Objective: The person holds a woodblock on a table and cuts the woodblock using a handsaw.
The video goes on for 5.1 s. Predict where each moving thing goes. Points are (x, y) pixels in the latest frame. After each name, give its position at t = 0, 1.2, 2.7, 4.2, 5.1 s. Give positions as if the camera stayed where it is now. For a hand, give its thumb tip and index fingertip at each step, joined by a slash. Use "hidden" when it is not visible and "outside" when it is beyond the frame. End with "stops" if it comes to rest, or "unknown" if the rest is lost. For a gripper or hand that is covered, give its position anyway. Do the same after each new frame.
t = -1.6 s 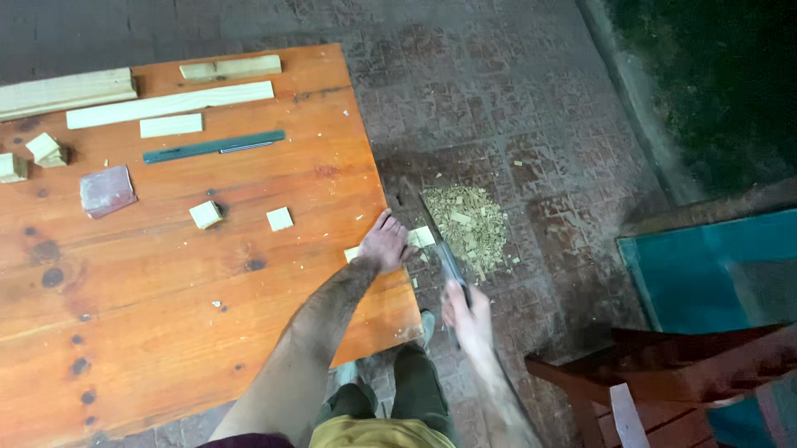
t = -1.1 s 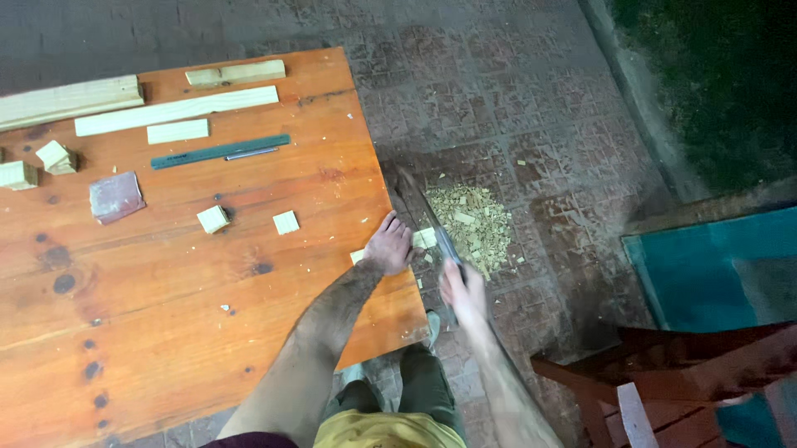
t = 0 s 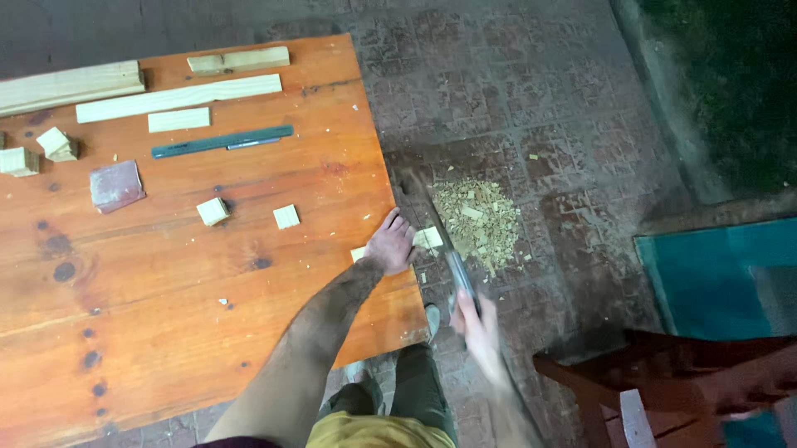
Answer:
metal hacksaw: (448, 249) (444, 238) (455, 263) (443, 251) (445, 232)
right hand: (461, 287)/(454, 305) (467, 282)/(446, 298) (478, 310)/(458, 340) (464, 291)/(450, 327) (466, 270)/(449, 302)

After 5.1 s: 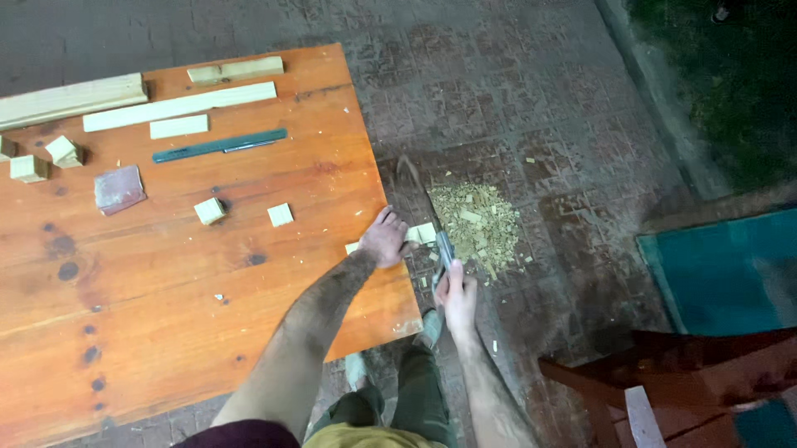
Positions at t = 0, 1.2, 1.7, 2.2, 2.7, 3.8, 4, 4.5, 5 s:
metal hacksaw: (435, 227) (442, 245) (441, 246) (434, 239) (428, 222) (439, 246) (438, 246) stops
right hand: (456, 263)/(440, 296) (467, 284)/(449, 315) (465, 283)/(449, 320) (457, 271)/(442, 310) (444, 250)/(433, 282) (467, 270)/(451, 299) (464, 277)/(447, 306) (459, 285)/(443, 315) (463, 287)/(446, 319)

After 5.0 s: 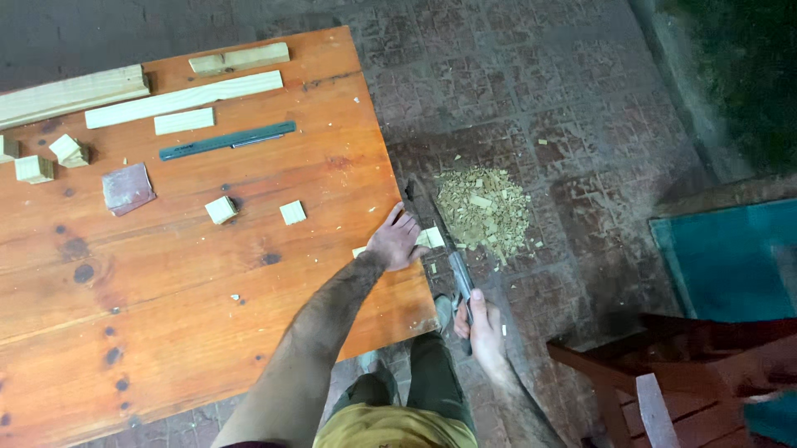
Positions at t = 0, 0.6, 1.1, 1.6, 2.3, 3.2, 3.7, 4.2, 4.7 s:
metal hacksaw: (450, 249) (437, 223) (443, 238) (443, 243) (429, 214) (446, 255) stops
right hand: (479, 288)/(462, 319) (459, 255)/(445, 290) (469, 272)/(453, 304) (467, 281)/(454, 317) (454, 236)/(439, 268) (471, 276)/(459, 323) (472, 276)/(459, 314) (469, 278)/(455, 319) (472, 282)/(457, 321)

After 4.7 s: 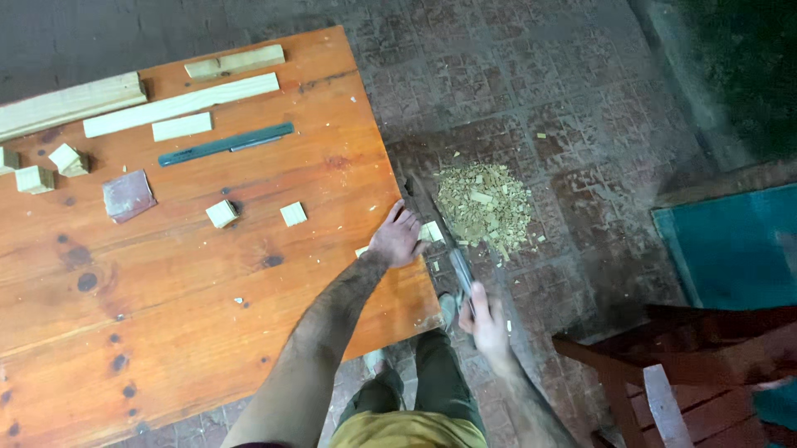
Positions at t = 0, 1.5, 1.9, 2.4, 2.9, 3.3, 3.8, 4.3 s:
metal hacksaw: (451, 245) (451, 244) (437, 221) (437, 213) (434, 216) (428, 210) (426, 207) (430, 212)
right hand: (476, 275)/(463, 316) (474, 270)/(462, 310) (458, 251)/(447, 292) (462, 237)/(450, 275) (456, 243)/(446, 286) (446, 227)/(437, 264) (450, 230)/(440, 271) (453, 233)/(442, 271)

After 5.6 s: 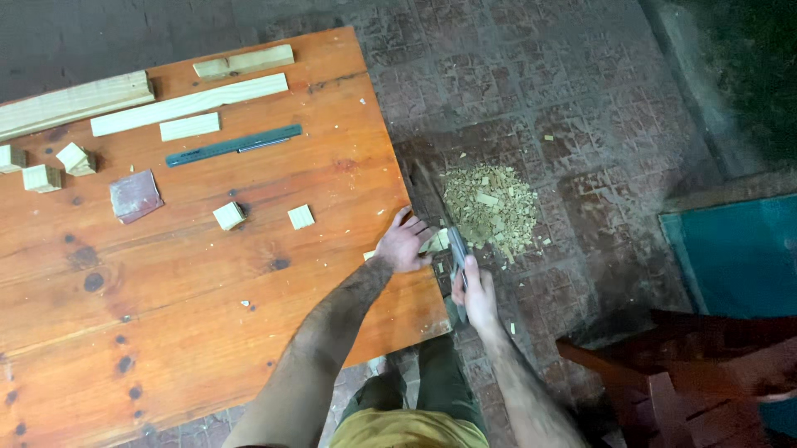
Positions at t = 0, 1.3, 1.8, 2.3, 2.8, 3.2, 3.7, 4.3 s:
metal hacksaw: (447, 227) (461, 252) (459, 254) (462, 253) (494, 237) (502, 241) (485, 244) (457, 236)
left hand: (430, 256)/(428, 236) (436, 253)/(430, 234) (435, 253)/(431, 234) (436, 252)/(428, 234) (434, 252)/(422, 233) (426, 237)/(416, 237) (421, 228)/(412, 223) (425, 242)/(418, 219)
right hand: (472, 255)/(458, 292) (487, 287)/(469, 323) (487, 293)/(471, 331) (492, 293)/(478, 331) (531, 289)/(508, 319) (535, 294)/(513, 321) (522, 295)/(502, 323) (500, 299)/(477, 323)

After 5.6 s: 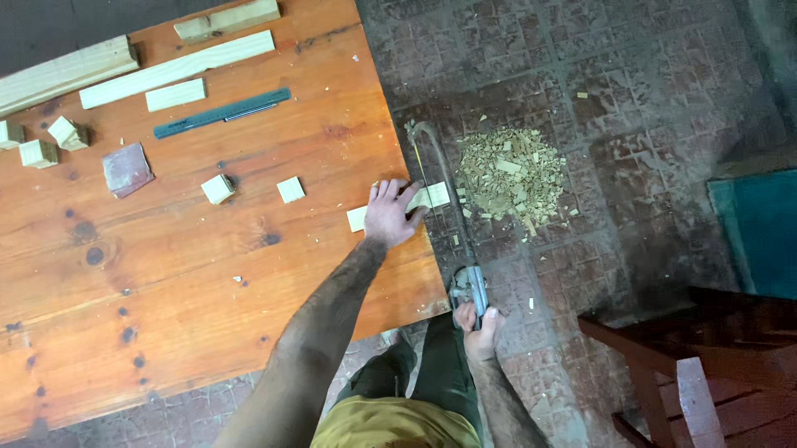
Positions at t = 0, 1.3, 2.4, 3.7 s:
metal hacksaw: (452, 224) (492, 215) (384, 181) (350, 199)
flat pale wood block: (397, 207) (388, 211) (342, 237) (306, 238)
left hand: (426, 211)/(421, 187) (429, 210)/(426, 193) (349, 204)/(319, 202) (452, 219)/(448, 217)
right hand: (497, 307)/(469, 328) (511, 276)/(488, 297) (367, 275)/(390, 271) (475, 205)/(479, 208)

